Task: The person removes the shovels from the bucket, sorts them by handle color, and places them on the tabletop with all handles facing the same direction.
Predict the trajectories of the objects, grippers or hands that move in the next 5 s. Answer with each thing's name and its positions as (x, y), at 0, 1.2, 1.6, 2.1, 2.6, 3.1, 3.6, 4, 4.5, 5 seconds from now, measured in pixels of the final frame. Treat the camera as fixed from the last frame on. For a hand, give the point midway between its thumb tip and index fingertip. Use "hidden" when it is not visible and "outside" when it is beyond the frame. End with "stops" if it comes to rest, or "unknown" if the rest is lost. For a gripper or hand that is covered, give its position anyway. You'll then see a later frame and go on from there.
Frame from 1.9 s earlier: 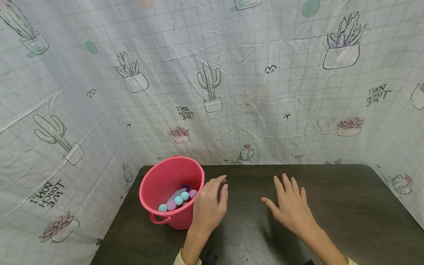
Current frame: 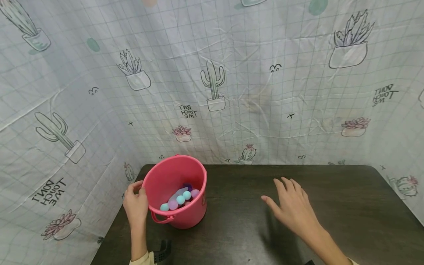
left hand: (149, 184) (153, 183) (153, 183) (154, 183) (154, 182) (154, 183) (157, 188) (156, 185) stops
right hand: (275, 189) (246, 178) (233, 175) (213, 176) (199, 177) (192, 176) (193, 176) (194, 178) (197, 171) (202, 164)

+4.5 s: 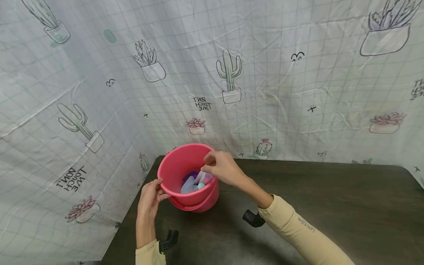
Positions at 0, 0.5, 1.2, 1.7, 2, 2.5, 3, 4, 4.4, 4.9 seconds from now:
purple toy shovel with pink handle: (207, 178) (207, 178) (207, 178) (207, 178) (209, 170) (205, 170) (206, 170) (214, 169) (217, 167) (222, 167)
right hand: (210, 165) (215, 158) (218, 157) (216, 156) (213, 160) (206, 163) (206, 164) (216, 155) (221, 151) (228, 149)

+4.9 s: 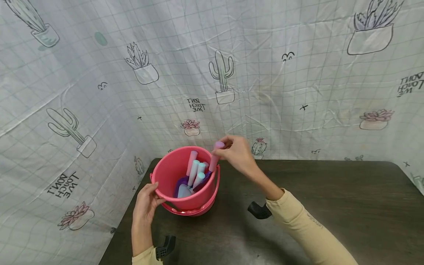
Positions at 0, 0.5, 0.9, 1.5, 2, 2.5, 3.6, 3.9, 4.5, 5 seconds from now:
purple toy shovel with pink handle: (213, 165) (214, 163) (216, 158) (225, 153) (237, 146) (254, 148) (261, 156) (261, 156) (267, 157) (265, 161)
right hand: (222, 149) (226, 145) (234, 138) (250, 137) (268, 138) (284, 144) (270, 160) (270, 158) (273, 161) (271, 162)

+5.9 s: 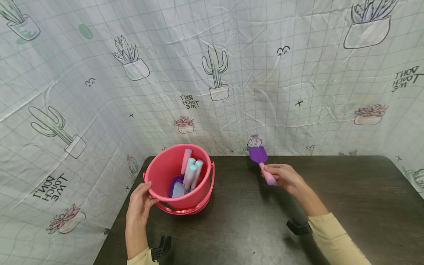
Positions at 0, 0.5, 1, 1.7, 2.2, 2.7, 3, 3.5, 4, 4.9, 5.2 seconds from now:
purple toy shovel with pink handle: (262, 166) (263, 169) (262, 171) (264, 173) (264, 174) (264, 175) (263, 175) (263, 175) (264, 175) (267, 167) (267, 167)
right hand: (268, 167) (270, 172) (269, 176) (270, 179) (270, 179) (270, 179) (270, 180) (269, 180) (270, 174) (262, 163) (257, 161)

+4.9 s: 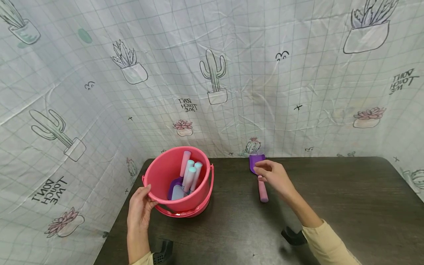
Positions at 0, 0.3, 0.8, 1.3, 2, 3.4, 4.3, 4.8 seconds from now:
right hand: (260, 166) (255, 165) (247, 168) (239, 167) (233, 168) (228, 161) (218, 163) (213, 163)

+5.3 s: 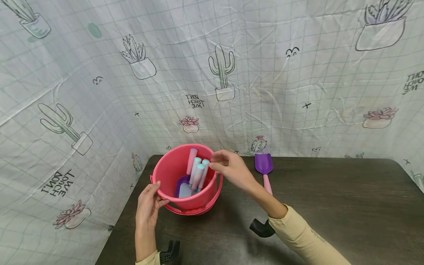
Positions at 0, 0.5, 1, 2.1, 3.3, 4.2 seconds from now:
right hand: (217, 161) (217, 161) (215, 161) (206, 161) (202, 158) (202, 155)

